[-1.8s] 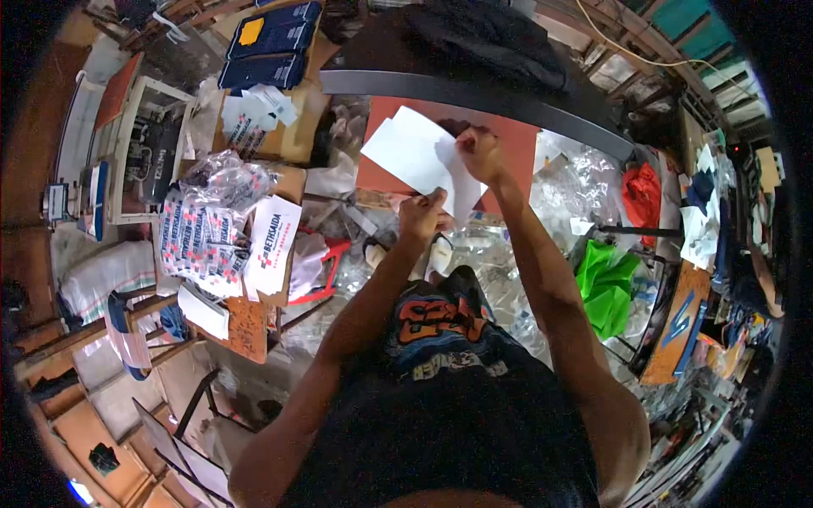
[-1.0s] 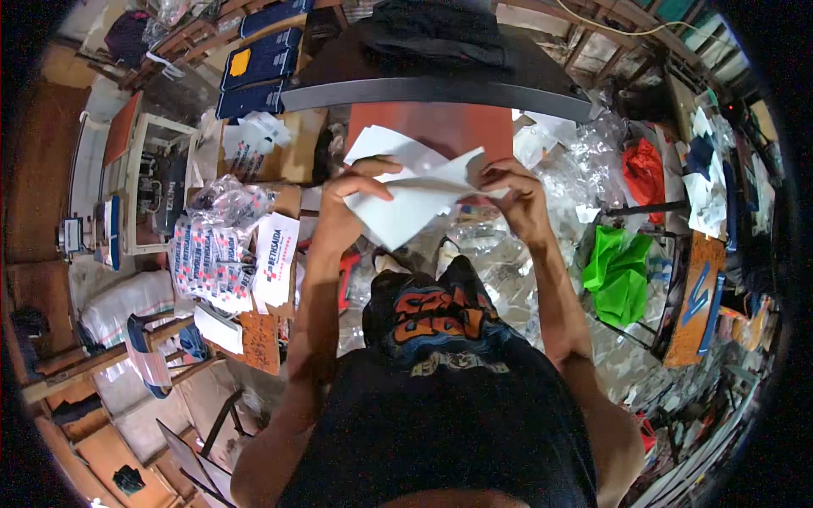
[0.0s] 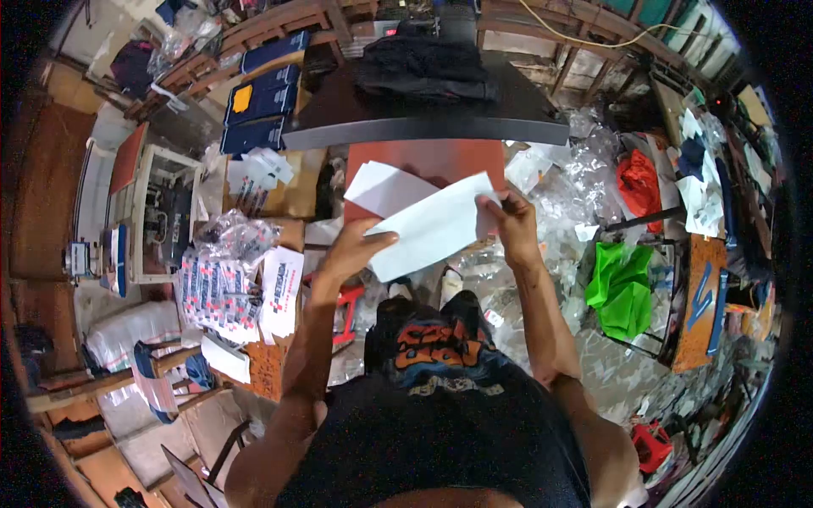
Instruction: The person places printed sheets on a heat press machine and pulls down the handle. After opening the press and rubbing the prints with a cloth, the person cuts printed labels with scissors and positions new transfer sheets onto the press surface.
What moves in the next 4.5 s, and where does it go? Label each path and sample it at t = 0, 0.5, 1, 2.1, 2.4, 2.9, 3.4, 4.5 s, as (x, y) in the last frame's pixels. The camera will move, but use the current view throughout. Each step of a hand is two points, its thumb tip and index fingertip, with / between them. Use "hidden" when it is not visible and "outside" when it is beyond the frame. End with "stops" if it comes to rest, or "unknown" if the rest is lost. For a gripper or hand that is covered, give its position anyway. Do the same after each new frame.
white fabric sheet: (432, 227) (428, 143) (431, 116) hidden hidden hidden hidden hidden
white fabric sheet: (391, 189) (391, 189) (391, 189) (397, 196) (398, 193) (413, 184) (414, 192) (389, 226)
left hand: (398, 237)/(396, 230) (379, 115)/(368, 103) (392, 101)/(384, 86) (385, 182)/(383, 171) (381, 176)/(378, 164) (411, 196)/(411, 184) (399, 202)/(405, 199) (363, 192)/(372, 190)
right hand: (483, 197)/(482, 199) (475, 134)/(480, 129) (464, 105)/(477, 102) (440, 209)/(448, 191) (451, 196)/(454, 185) (461, 168)/(455, 163) (448, 185)/(448, 173) (420, 239)/(424, 236)

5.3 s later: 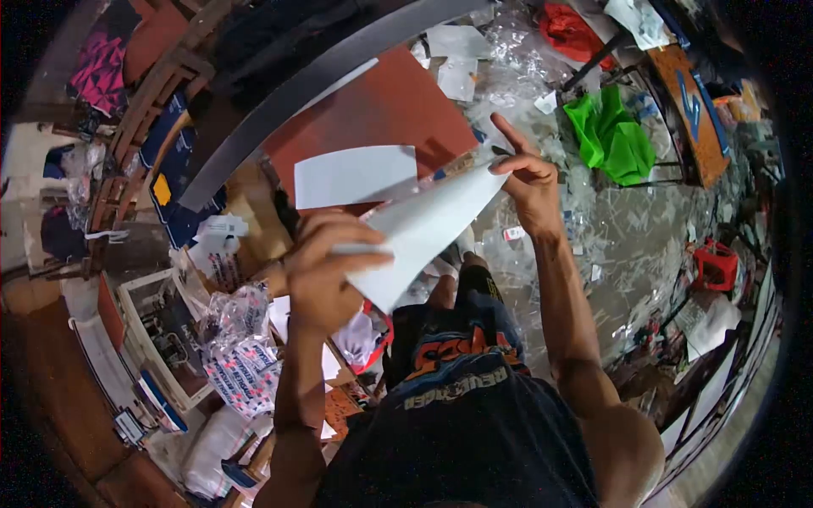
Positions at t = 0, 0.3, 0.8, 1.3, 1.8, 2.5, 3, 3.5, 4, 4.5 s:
white fabric sheet: (426, 229) (363, 147) (346, 112) (332, 117) (340, 121) stops
white fabric sheet: (356, 175) (356, 175) (356, 175) (356, 175) (302, 199) (363, 191) (363, 160) (358, 154) (366, 160) (372, 162)
left hand: (366, 264)/(378, 249) (313, 164)/(312, 167) (299, 130)/(278, 128) (325, 159)/(300, 139) (316, 188)/(297, 188) (380, 207)/(374, 201) (337, 179)/(329, 186) (318, 163)/(308, 174) (321, 172)/(308, 182) (305, 145)/(292, 150)
right hand: (491, 173)/(496, 167) (419, 110)/(422, 106) (376, 75)/(382, 61) (370, 109)/(371, 74) (389, 170)/(388, 151) (409, 205)/(402, 213) (417, 124)/(421, 118) (411, 116)/(426, 111) (413, 119)/(424, 111) (385, 97)/(386, 68)

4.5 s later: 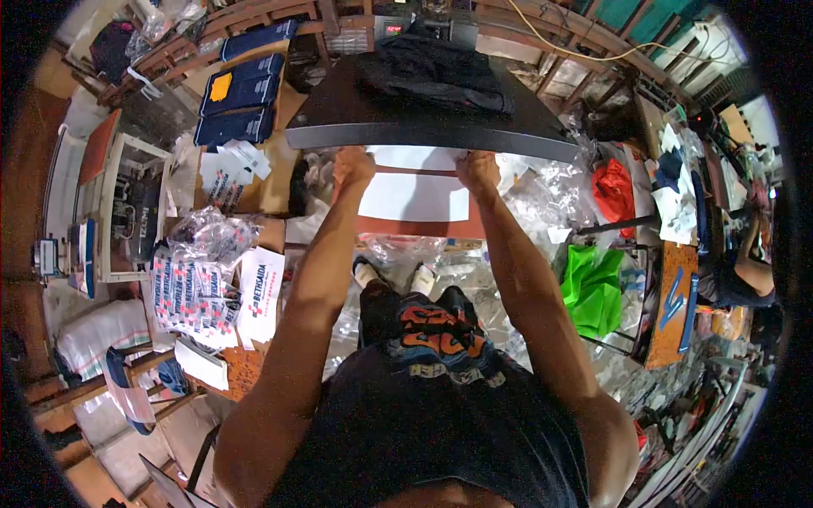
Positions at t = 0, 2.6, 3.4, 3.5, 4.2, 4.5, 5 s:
left hand: (371, 151)/(358, 146) (393, 138)/(408, 126) (413, 154)/(401, 126) (413, 151)/(402, 126) (294, 318)/(290, 317) (282, 330)/(280, 328) (243, 354)/(247, 352)
right hand: (454, 160)/(469, 140) (439, 155)/(449, 132) (415, 165)/(420, 137) (415, 163)/(422, 135) (332, 217)/(325, 202) (191, 243)/(191, 237) (227, 240)/(227, 237)

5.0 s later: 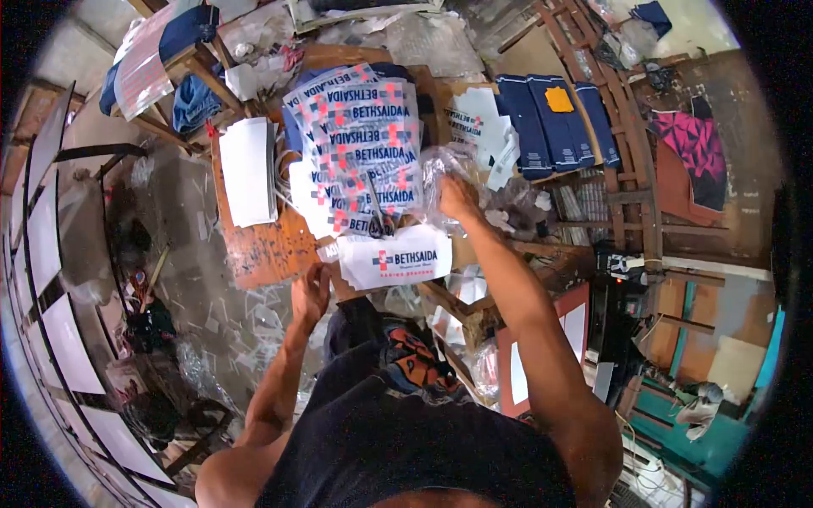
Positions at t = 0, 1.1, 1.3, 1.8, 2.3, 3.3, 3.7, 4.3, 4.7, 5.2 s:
clear BETHSAIDA transfer film: hidden (473, 161) (469, 163) (521, 175) (520, 257) (527, 376) (523, 373) (527, 378) (527, 362) (526, 356)
clear BETHSAIDA transfer film: hidden hidden hidden (497, 190) (496, 266) (423, 335) (425, 342) (423, 336) (422, 329) (390, 311)
left hand: (327, 270)/(326, 268) (350, 258)/(350, 257) (355, 256)/(354, 255) (397, 219)/(395, 217) (523, 243)/(518, 248) (434, 331)/(434, 325) (437, 335)/(433, 335) (436, 330)/(431, 328) (433, 322)/(428, 324) (388, 300)/(394, 296)
right hand: (444, 191)/(444, 186) (470, 180)/(472, 178) (467, 184)/(470, 185) (516, 187)/(511, 177) (522, 276)/(519, 273) (524, 387)/(522, 384) (522, 386)/(520, 384) (524, 392)/(521, 388) (514, 368)/(534, 362) (516, 362)/(530, 356)

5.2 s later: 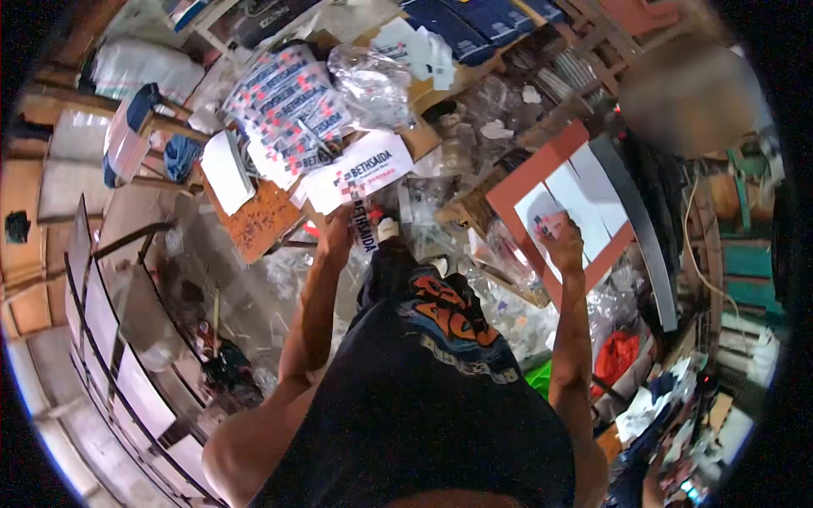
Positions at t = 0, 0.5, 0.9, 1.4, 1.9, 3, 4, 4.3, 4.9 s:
clear BETHSAIDA transfer film: (547, 222) (532, 195) (382, 26) (371, 89) hidden hidden hidden hidden hidden
clear BETHSAIDA transfer film: (361, 218) (339, 204) (323, 186) (312, 169) (375, 131) (545, 232) (551, 235) stops
left hand: (348, 205)/(361, 204) (323, 190)/(337, 190) (305, 177)/(318, 173) (287, 163)/(304, 156) (357, 125)/(373, 117) (529, 218)/(535, 200) (530, 240)/(546, 222) (531, 240)/(548, 222) (456, 198)/(460, 185)
right hand: (541, 234)/(553, 221) (531, 192)/(534, 181) (388, 6)/(392, 5) (366, 76)/(368, 74) (391, 153)/(389, 154) (566, 262)/(576, 256) (540, 269)/(565, 254) (540, 269)/(566, 254) (524, 216)/(538, 199)

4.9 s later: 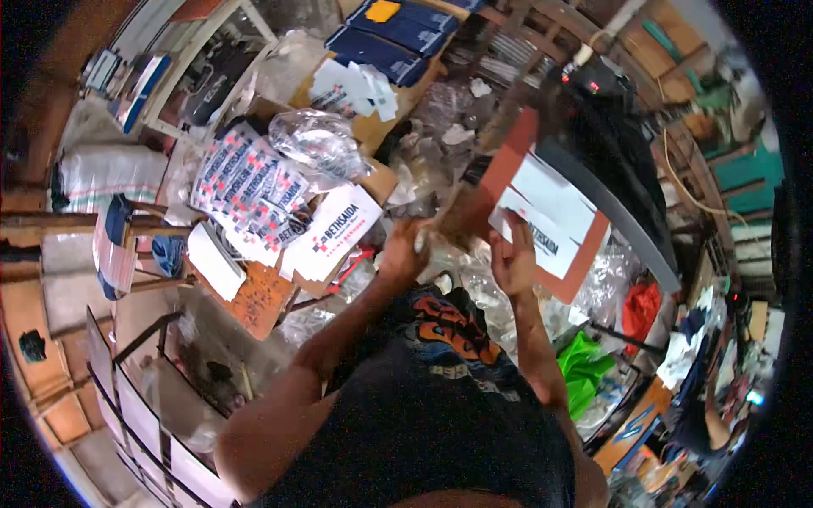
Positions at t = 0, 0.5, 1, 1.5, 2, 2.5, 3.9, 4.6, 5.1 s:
pair of BETHSAIDA transfer films: hidden hidden hidden hidden hidden hidden (339, 137) (495, 218) (533, 259)
crumpled clear plastic films: (318, 144) (315, 148) (330, 156) (337, 168) (322, 169) (329, 171) (315, 147) stops
left hand: (427, 235)/(427, 221) (305, 247)/(305, 243) (293, 242)/(294, 238) (300, 184)/(305, 194) (283, 189)/(290, 200) (281, 187)/(289, 195) (341, 142)/(343, 142) (498, 220)/(498, 208) (539, 263)/(538, 247)
right hand: (496, 233)/(505, 212) (311, 144)/(308, 141) (328, 174)/(312, 165) (327, 184)/(323, 174) (314, 168)/(307, 165) (318, 171)/(319, 171) (282, 381)/(244, 336) (543, 286)/(542, 305) (565, 279)/(584, 257)

